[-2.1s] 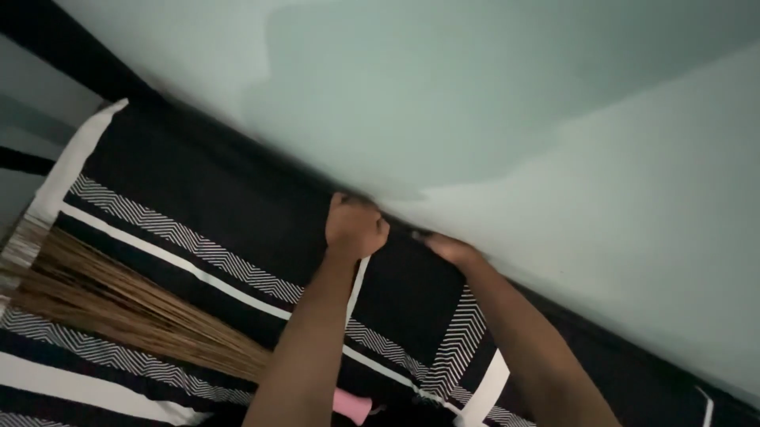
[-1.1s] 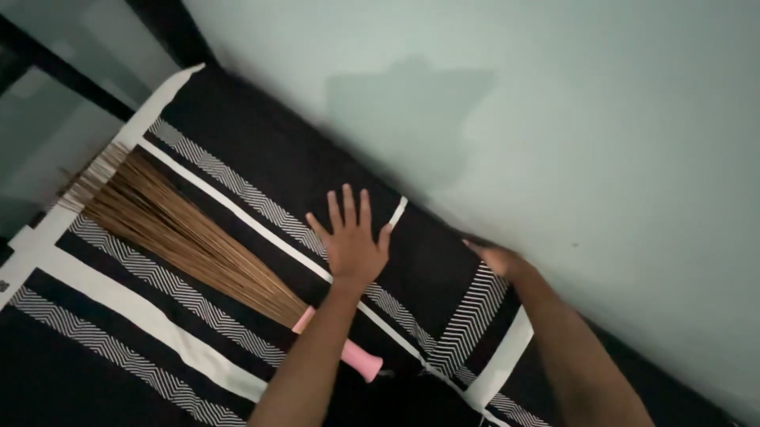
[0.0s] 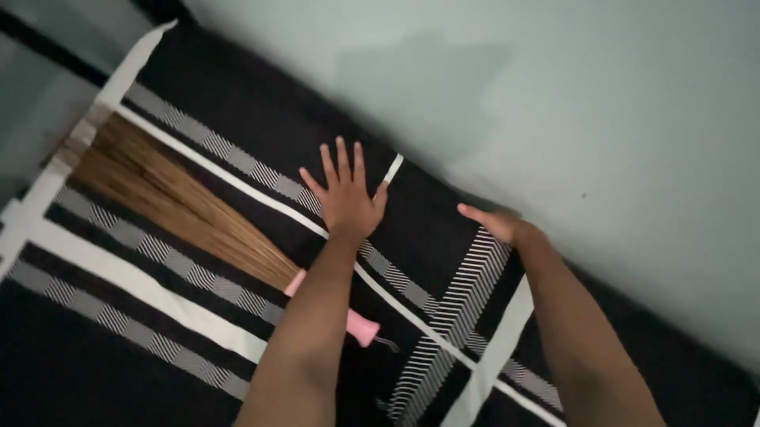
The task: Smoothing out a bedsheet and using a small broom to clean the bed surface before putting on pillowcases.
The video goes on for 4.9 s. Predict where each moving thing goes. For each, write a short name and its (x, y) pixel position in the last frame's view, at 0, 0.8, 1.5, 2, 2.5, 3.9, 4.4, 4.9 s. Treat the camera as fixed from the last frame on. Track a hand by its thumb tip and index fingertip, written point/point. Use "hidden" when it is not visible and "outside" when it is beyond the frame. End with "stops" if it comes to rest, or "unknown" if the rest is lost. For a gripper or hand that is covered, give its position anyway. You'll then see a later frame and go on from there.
stick broom with pink handle: (220, 234) (220, 234) (220, 234) (254, 223) hidden (430, 267) (453, 289) (452, 299)
left hand: (382, 183)/(352, 142) (380, 181)/(348, 140) (318, 385)/(281, 389) (333, 382)/(289, 385) (329, 375)/(286, 379) outside outside outside
right hand: (460, 207)/(471, 217) (450, 211)/(470, 220) (449, 214)/(454, 201) (353, 309)/(357, 280) unknown

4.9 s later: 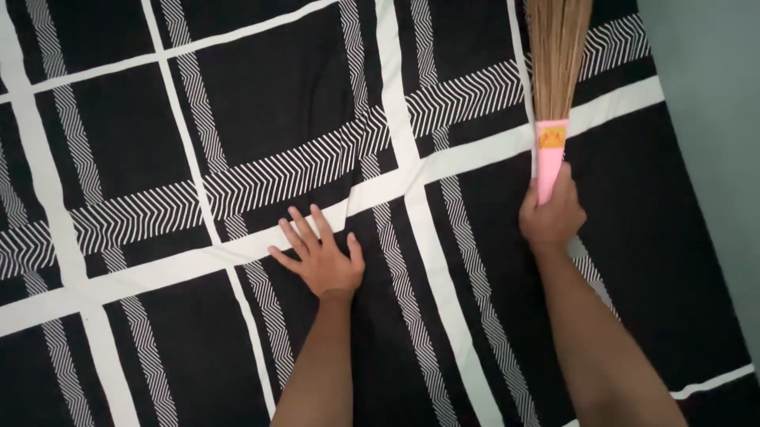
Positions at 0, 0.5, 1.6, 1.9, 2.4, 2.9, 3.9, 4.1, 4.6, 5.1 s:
stick broom with pink handle: (555, 77) (543, 261) (475, 315) (471, 318) (452, 325) outside outside outside outside outside
left hand: (351, 235)/(312, 206) (355, 240)/(314, 212) (366, 284)/(325, 243) outside/(319, 406) outside outside outside outside outside outside
right hand: (534, 181)/(564, 160) (500, 393)/(517, 376) outside/(483, 417) outside/(482, 419) outside/(472, 407) outside outside outside outside outside

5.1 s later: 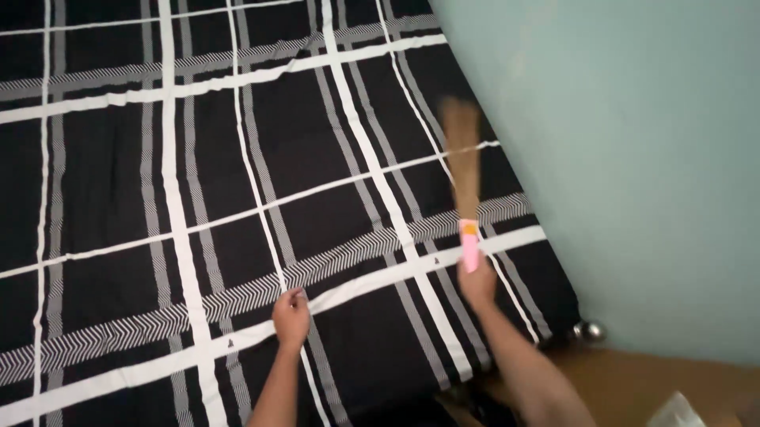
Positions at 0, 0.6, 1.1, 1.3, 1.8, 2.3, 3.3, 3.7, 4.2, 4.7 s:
stick broom with pink handle: (467, 190) (305, 122) (436, 99) (293, 110) (426, 52) (281, 123) (433, 281) (405, 280) (527, 374) (488, 362)
left hand: (300, 294)/(298, 287) (305, 215)/(293, 203) (306, 217)/(295, 205) (306, 217)/(295, 205) (307, 220)/(296, 208) (307, 218)/(296, 205) (236, 325)/(244, 319) (231, 346)/(243, 339) (246, 356)/(257, 348) (270, 357)/(280, 349)
right hand: (459, 258)/(471, 252) (355, 166)/(363, 158) (422, 148)/(433, 146) (329, 157)/(338, 142) (411, 85)/(421, 86) (337, 162)/(343, 160) (424, 365)/(440, 353) (390, 380)/(409, 367) (472, 411)/(487, 409) (435, 424)/(453, 421)

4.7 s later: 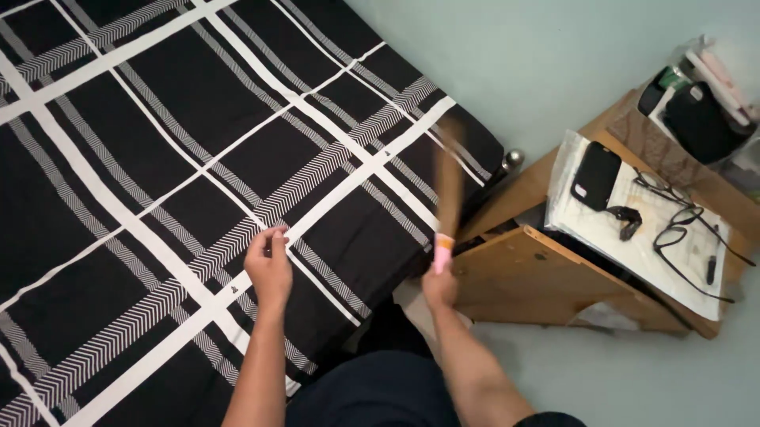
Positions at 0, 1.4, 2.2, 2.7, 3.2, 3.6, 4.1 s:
stick broom with pink handle: (448, 202) (393, 166) (389, 158) (389, 158) (389, 158) (383, 156) outside
left hand: (278, 234)/(283, 229) (287, 239)/(291, 235) (309, 339)/(323, 336) (302, 353)/(330, 353) (271, 386)/(293, 382) outside outside
right hand: (429, 262)/(441, 256) (407, 228)/(414, 211) (419, 218)/(410, 228) (409, 227)/(419, 244) (389, 232)/(413, 235) (375, 231)/(390, 223) (316, 397)/(310, 390)

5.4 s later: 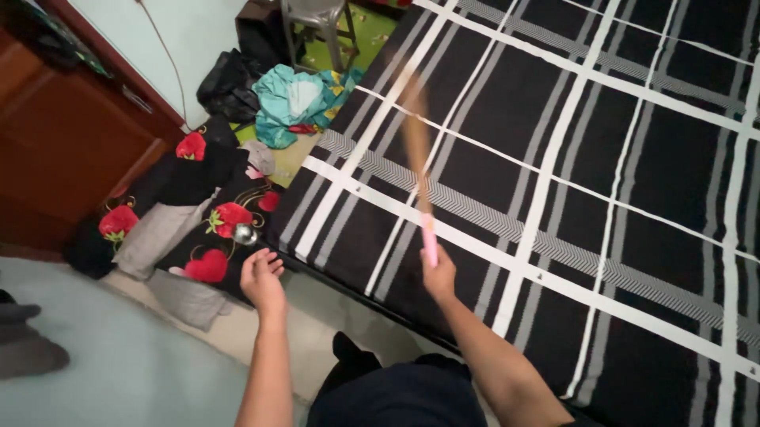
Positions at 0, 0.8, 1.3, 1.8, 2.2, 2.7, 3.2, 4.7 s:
stick broom with pink handle: (422, 176) (515, 171) (406, 193) (610, 148) (543, 105) (422, 87) (365, 164) (480, 244)
left hand: (261, 254)/(267, 250) (318, 214)/(322, 212) (381, 209)/(384, 208) (436, 182)/(432, 180) (434, 206)/(422, 183) (376, 162)/(362, 152) (337, 174)/(325, 172) (404, 222)/(403, 221)
right hand: (415, 256)/(418, 250) (474, 231)/(476, 233) (457, 265)/(457, 253) (577, 202)/(585, 203) (524, 145)/(534, 142) (453, 141)/(457, 131) (429, 200)/(424, 187) (489, 332)/(493, 318)

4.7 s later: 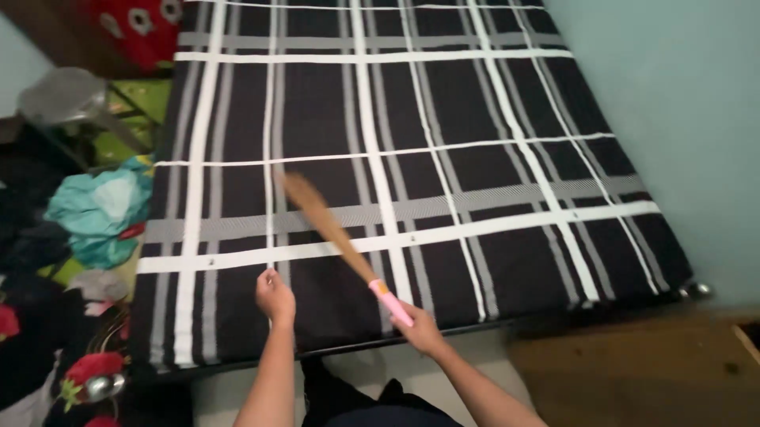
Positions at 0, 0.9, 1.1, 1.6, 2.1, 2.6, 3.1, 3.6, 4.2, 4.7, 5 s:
stick broom with pink handle: (347, 249) (642, 259) (582, 219) (645, 302) (617, 271) (564, 206) (471, 144) (441, 50) (563, 42) (433, 16) (504, 22)
left hand: (271, 270)/(271, 269) (403, 219)/(401, 217) (429, 223)/(427, 221) (471, 232)/(469, 230) (488, 246)/(487, 243) (455, 242)/(451, 240) (431, 197)/(426, 194) (444, 126)/(434, 119) (440, 135)/(430, 124) stops
right hand: (394, 318)/(392, 304) (587, 291)/(603, 297) (554, 287)/(572, 283) (579, 333)/(591, 341) (577, 315)/(585, 320) (542, 268)/(553, 263) (494, 203)/(501, 191) (464, 103)/(469, 89) (553, 71)/(561, 73) (457, 50)/(460, 42) (499, 47)/(501, 48)

